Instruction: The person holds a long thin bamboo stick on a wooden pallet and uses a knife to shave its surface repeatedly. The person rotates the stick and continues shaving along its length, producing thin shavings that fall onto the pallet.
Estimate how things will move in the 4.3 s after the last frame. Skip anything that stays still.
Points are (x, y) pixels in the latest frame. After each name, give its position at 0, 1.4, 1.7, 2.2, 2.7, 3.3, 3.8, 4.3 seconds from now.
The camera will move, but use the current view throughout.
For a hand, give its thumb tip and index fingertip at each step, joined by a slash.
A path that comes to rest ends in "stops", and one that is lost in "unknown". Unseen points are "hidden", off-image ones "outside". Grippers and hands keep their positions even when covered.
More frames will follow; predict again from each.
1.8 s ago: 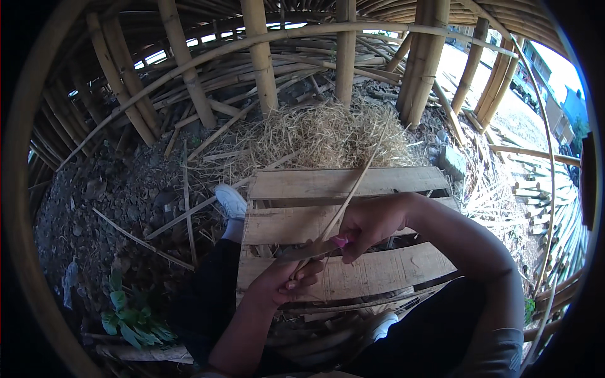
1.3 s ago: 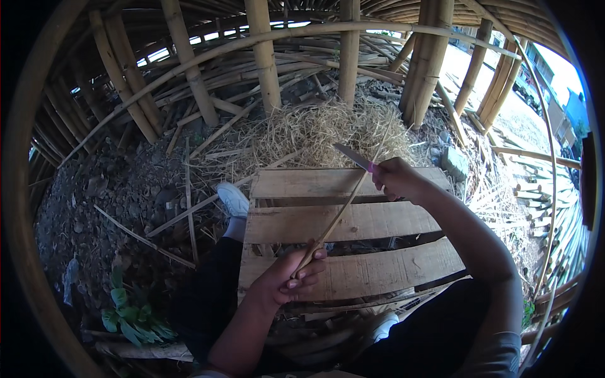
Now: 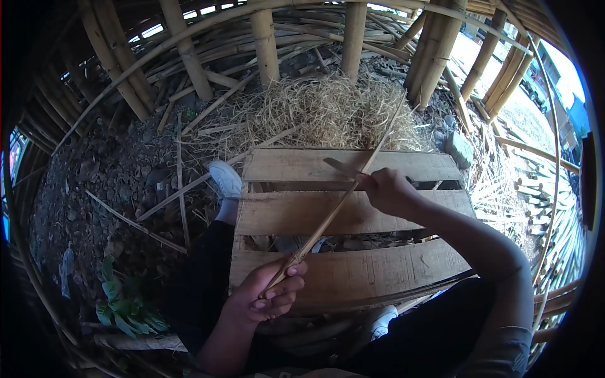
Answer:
long thin bamboo stick: (348, 193) (347, 198) (347, 202) (351, 201) (349, 202) (344, 203) (342, 206) (342, 208)
knife with pink handle: (351, 172) (355, 177) (347, 198) (339, 202) (334, 205) (336, 201) (328, 211) (336, 203)
left hand: (287, 257)/(287, 272) (291, 254)/(296, 273) (291, 253)/(298, 274) (292, 252)/(299, 274) (290, 255)/(296, 276) (293, 252)/(300, 273) stops
right hand: (355, 179)/(368, 194) (356, 188)/(370, 204) (356, 196)/(372, 213) (354, 193)/(369, 209) (347, 200)/(364, 219) (358, 191)/(371, 212) (348, 210)/(357, 219) (349, 201)/(362, 215)

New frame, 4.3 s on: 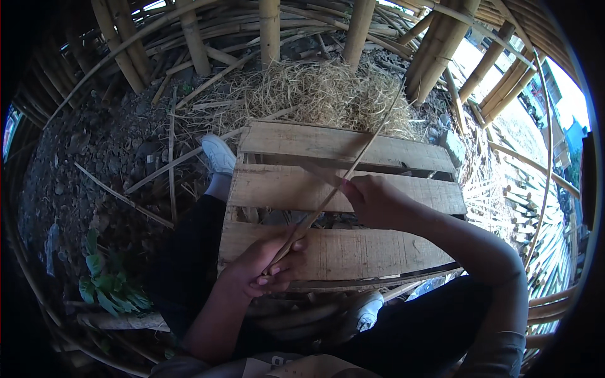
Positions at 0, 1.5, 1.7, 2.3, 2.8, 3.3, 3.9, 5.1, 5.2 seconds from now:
knife with pink handle: (333, 180) (313, 198) (327, 187) (358, 151) (323, 186) (364, 145) (357, 152) (366, 142) (356, 153)
left hand: (290, 224)/(296, 248) (287, 226)/(295, 249) (288, 226)/(296, 248) (286, 228)/(293, 242) (286, 226)/(289, 248) (296, 230)/(303, 259) (294, 231)/(300, 262) (290, 228)/(298, 255) (290, 229)/(297, 257)
right hand: (347, 178)/(357, 194) (339, 194)/(346, 208) (338, 197)/(346, 209) (358, 164)/(364, 178) (346, 180)/(355, 189) (372, 150)/(386, 164) (371, 151)/(384, 173) (373, 147)/(385, 170) (367, 154)/(379, 173)

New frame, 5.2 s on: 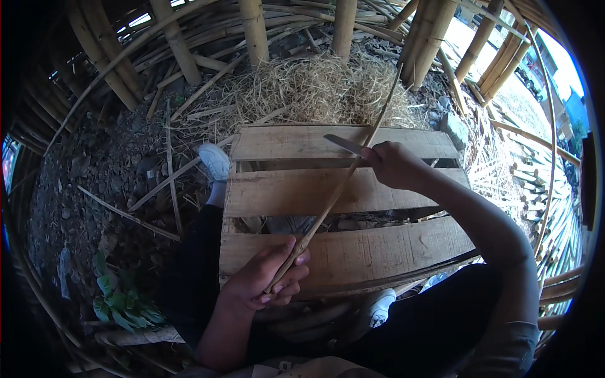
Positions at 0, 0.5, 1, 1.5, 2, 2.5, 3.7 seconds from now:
long thin bamboo stick: (345, 179) (350, 176) (349, 175) (340, 179) (343, 178) (330, 171) (337, 151)
knife with pink handle: (354, 147) (362, 142) (362, 136) (332, 170) (312, 191) (373, 183) (367, 152)
left hand: (289, 237)/(298, 264) (290, 233)/(301, 263) (289, 233)/(298, 260) (283, 232)/(289, 254) (284, 234)/(286, 251) (279, 233)/(278, 249) (273, 232)/(276, 261)
right hand: (365, 148)/(380, 167) (367, 148)/(381, 167) (368, 147)/(387, 169) (352, 162)/(370, 180) (334, 181)/(345, 193) (395, 184)/(387, 174) (395, 170)/(375, 151)

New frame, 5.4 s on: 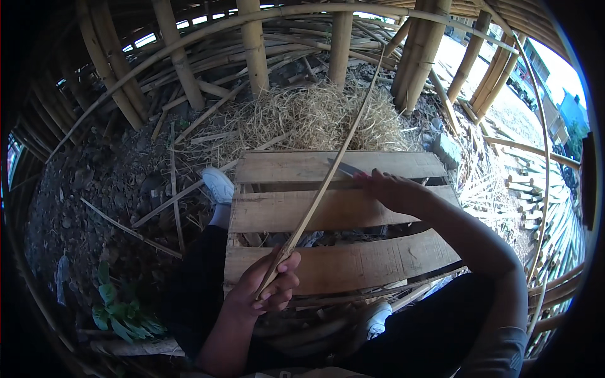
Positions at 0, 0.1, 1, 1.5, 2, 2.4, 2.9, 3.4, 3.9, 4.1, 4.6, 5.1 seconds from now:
long thin bamboo stick: (329, 177) (327, 177) (319, 178) (318, 176) (327, 185) (333, 194) (348, 203) stops
knife with pink handle: (352, 171) (382, 151) (349, 198) (369, 179) (400, 167) (393, 149) (378, 149) (378, 141) (370, 153) (354, 170) (387, 151) (367, 160)
left hand: (276, 245)/(278, 269) (275, 245)/(278, 269) (271, 244)/(277, 271) (270, 243)/(276, 268) (279, 245)/(286, 268) (285, 247)/(293, 273) (290, 254)/(296, 278) (290, 251)/(295, 273) (281, 254)/(280, 270) (278, 256)/(277, 268) (284, 254)/(283, 269) unknown
right hand: (381, 183)/(370, 167) (388, 172)/(379, 156) (383, 226)/(367, 200) (394, 211)/(385, 183) (419, 188)/(415, 175) (412, 152)/(412, 155) (384, 159)/(390, 161) (386, 146)/(392, 158) (378, 156)/(388, 172) (366, 167)/(376, 181) (387, 159)/(398, 175) (379, 159)/(394, 178)

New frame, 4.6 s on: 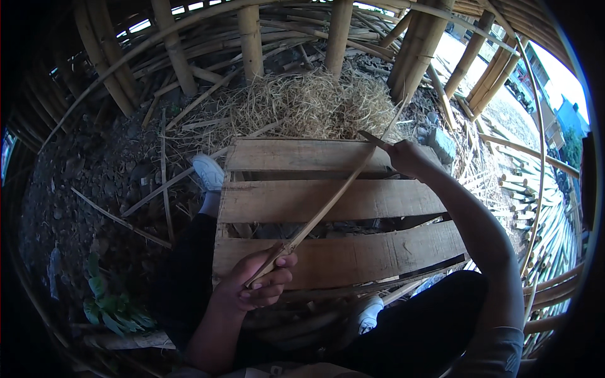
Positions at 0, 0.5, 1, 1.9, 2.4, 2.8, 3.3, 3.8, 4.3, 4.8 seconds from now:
long thin bamboo stick: (343, 188) (339, 189) (336, 191) (336, 191) (331, 192) (333, 191) (342, 197) stops
knife with pink handle: (380, 143) (359, 151) (367, 149) (360, 147) (322, 183) (333, 169) (347, 173) (342, 182) (352, 170) (323, 204)
right hand: (380, 150)/(391, 167) (372, 150)/(386, 170) (372, 150)/(383, 162) (359, 154)/(371, 171) (338, 181)/(349, 192) (347, 174)/(360, 187) (355, 176)/(367, 190) (353, 189)/(364, 205) (362, 176)/(372, 196) (340, 203)/(349, 211)

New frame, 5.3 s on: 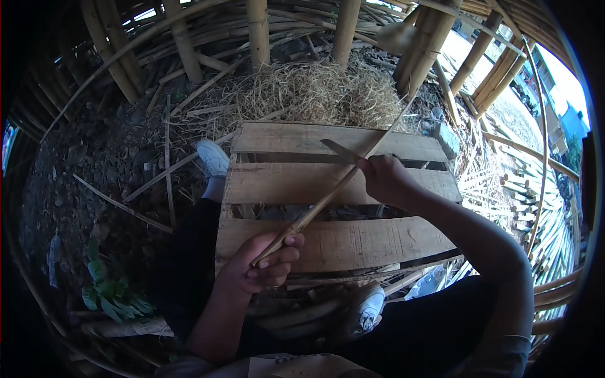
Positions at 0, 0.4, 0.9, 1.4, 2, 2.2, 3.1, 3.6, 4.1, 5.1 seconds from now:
knife with pink handle: (350, 156) (372, 143) (368, 148) (380, 139) (375, 137) (343, 162) (344, 153) (358, 160) (353, 169) (357, 166)
left hand: (286, 227)/(289, 241) (285, 225)/(287, 237) (285, 229)/(285, 242) (284, 232)/(284, 243) (285, 231)/(285, 241) (282, 230)/(283, 239) (286, 228)/(289, 235) (295, 226)/(305, 251) (298, 230)/(308, 256) (295, 226)/(304, 251)
right hand: (367, 162)/(374, 177) (375, 152)/(384, 167) (378, 156)/(386, 169) (385, 147)/(393, 166) (380, 144)/(388, 164) (363, 158)/(368, 172) (361, 160)/(368, 172) (366, 163)/(372, 178) (363, 165)/(376, 177) (364, 170)/(372, 182)

